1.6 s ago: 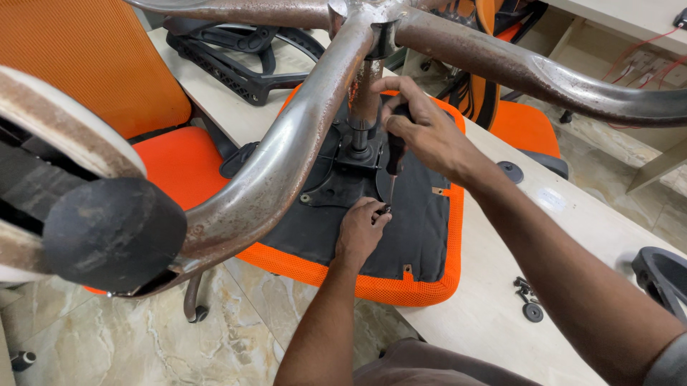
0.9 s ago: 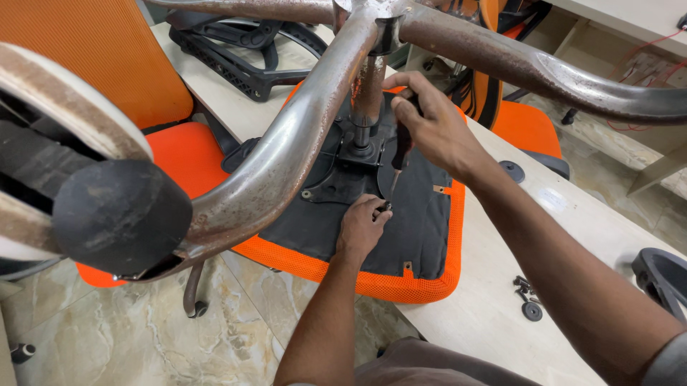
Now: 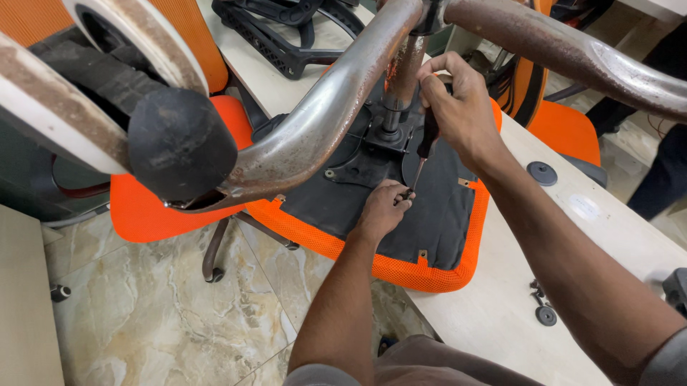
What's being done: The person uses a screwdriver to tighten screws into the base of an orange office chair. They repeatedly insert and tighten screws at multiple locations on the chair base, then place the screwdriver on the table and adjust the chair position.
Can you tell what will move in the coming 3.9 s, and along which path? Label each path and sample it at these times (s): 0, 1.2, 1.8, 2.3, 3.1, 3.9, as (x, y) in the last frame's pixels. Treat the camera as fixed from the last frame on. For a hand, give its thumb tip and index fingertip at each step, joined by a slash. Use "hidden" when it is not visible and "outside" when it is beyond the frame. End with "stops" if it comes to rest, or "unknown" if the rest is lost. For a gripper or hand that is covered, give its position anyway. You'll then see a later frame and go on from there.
black-handled screwdriver: (428, 137) (434, 136) (434, 135) (432, 139) (430, 134) (452, 122)
right hand: (425, 78)/(420, 77) (440, 77)/(447, 73) (437, 77)/(452, 70) (429, 78)/(424, 79) (416, 106)/(427, 79) (474, 96)/(477, 73)

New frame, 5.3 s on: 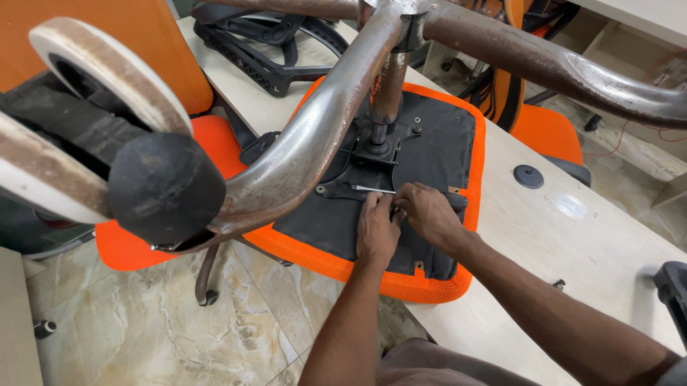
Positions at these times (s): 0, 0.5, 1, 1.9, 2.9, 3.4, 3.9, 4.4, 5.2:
black-handled screwdriver: (395, 193) (394, 193) (402, 196) (418, 199) (418, 199) (418, 199) (418, 199) (437, 209) (559, 257)
small dark screw: (395, 211) (389, 211) (390, 211) hidden (567, 278) hidden hidden hidden hidden
left hand: (402, 212)/(394, 201) (400, 214)/(395, 208) (399, 215)/(394, 205) (399, 212)/(392, 210) (528, 283)/(527, 276) (516, 299)/(521, 282) (502, 257)/(509, 250) (423, 228)/(409, 202) (441, 230)/(428, 213)
right hand: (401, 203)/(401, 201) (399, 205)/(399, 204) (402, 210)/(404, 201) (434, 222)/(429, 207) (571, 285)/(572, 281) (517, 304)/(537, 279) (510, 265)/(526, 243) (445, 222)/(451, 210) (516, 282)/(522, 262)

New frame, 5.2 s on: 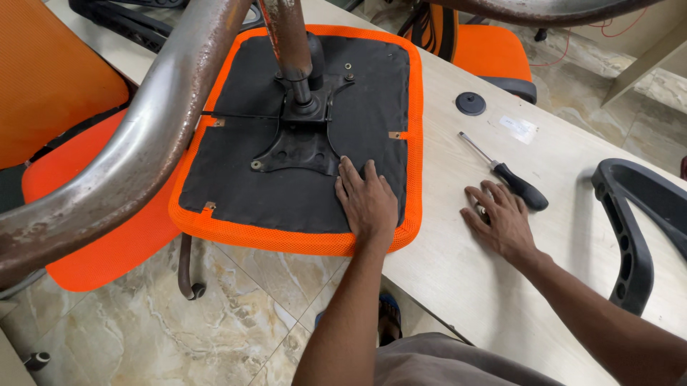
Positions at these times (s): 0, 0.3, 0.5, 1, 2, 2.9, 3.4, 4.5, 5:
orange chair seat with black underside: (301, 142) (301, 142) (301, 142) (310, 142) (306, 125) (292, 148) (306, 121) (312, 141) (329, 136)
rusty chrome chair base with wheels: (209, 27) (209, 27) (209, 27) (209, 33) outside (276, 9) outside outside outside
left hand: (382, 177)/(367, 161) (383, 179)/(369, 164) (383, 178)/(370, 164) (317, 205)/(260, 204) (263, 175)/(199, 180) (294, 235)/(251, 264) (237, 195)/(191, 216) (287, 199)/(255, 225) (294, 177)/(252, 191)
right hand: (466, 212)/(470, 191) (496, 220)/(498, 213) (498, 220)/(502, 210) (393, 144)/(409, 158) (362, 169)/(370, 183) (406, 103)/(422, 104) (419, 132)/(440, 143) (421, 180)/(424, 181) (425, 189)/(439, 199)

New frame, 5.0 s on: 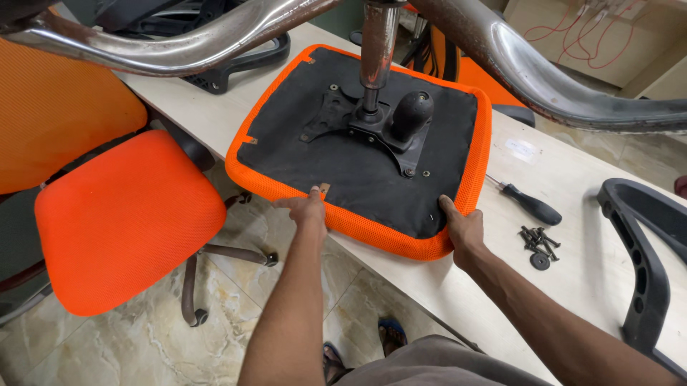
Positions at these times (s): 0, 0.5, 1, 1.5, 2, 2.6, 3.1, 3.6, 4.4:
black-handled screwdriver: (515, 194) (515, 194) (515, 194) (515, 194) (515, 194) (515, 194) (515, 194) (515, 194) (510, 168)
orange chair seat with black underside: (362, 148) (353, 127) (348, 146) stops
rusty chrome chair base with wheels: (381, 5) outside outside outside outside outside outside outside outside
left hand: (314, 191)/(271, 205) (456, 232)/(433, 186) (438, 229)/(422, 184) (429, 209)/(415, 184) (414, 211)/(400, 215) (405, 200)/(398, 209) (397, 191)/(393, 200) (399, 191)/(393, 196) (445, 225)/(432, 172)
right hand: (440, 197)/(451, 207) (572, 106)/(645, 47) (423, 121)/(434, 93) (249, 109)/(233, 78) (477, 106)/(503, 49) (579, 40)/(551, 47) (590, 14)/(540, 18) (508, 214)/(531, 197) (487, 137)/(491, 148)

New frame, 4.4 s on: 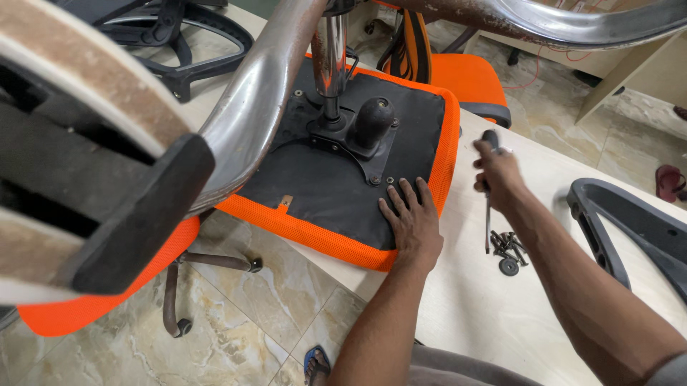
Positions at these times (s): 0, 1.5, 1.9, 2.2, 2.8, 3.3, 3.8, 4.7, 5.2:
black-handled screwdriver: (488, 182) (354, 147) (329, 155) (328, 154) (325, 132) (303, 126) (288, 134) (308, 128) (309, 130)
orange chair seat with black underside: (338, 163) (323, 173) stops
left hand: (431, 233)/(418, 180) (357, 200)/(359, 190) (358, 198)/(356, 190) (358, 198)/(355, 190) (373, 176)/(374, 182) (372, 181)/(376, 180) (370, 178)/(373, 175) (353, 179)/(359, 168) (352, 178)/(358, 169)
right hand: (474, 142)/(478, 153) (396, 80)/(399, 98) (374, 101)/(378, 111) (373, 102)/(377, 114) (359, 99)/(372, 103) (366, 89)/(369, 106) (367, 65)/(363, 106) (376, 60)/(374, 79) (379, 64)/(376, 84)

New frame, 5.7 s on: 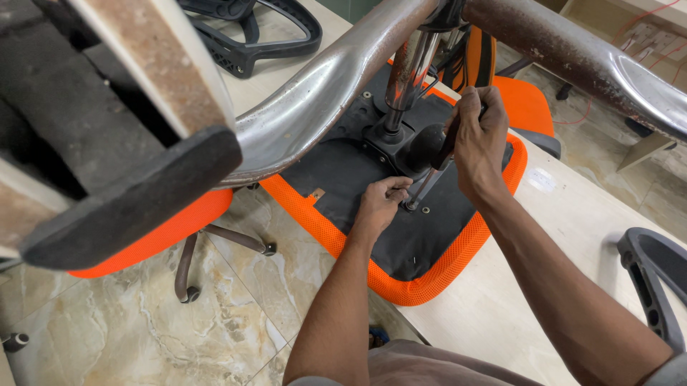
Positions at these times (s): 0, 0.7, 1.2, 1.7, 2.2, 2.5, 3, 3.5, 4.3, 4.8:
black-handled screwdriver: (444, 155) (444, 156) (418, 182) (427, 165) (432, 157) (432, 164) (432, 153) (431, 155) (442, 156) (437, 157)
left hand: (404, 192)/(411, 183) (405, 193)/(412, 183) (405, 194)/(414, 183) (411, 200)/(418, 188) (413, 198)/(416, 193) (414, 199)/(415, 194) (416, 198)/(416, 192) stops
right hand: (472, 85)/(461, 103) (475, 88)/(463, 104) (432, 105)/(429, 136) (427, 103)/(436, 135) (431, 118)/(433, 112) (441, 101)/(433, 107) (434, 127)/(425, 109) (425, 103)/(441, 103) (435, 116)/(451, 108) (437, 108)/(453, 117)

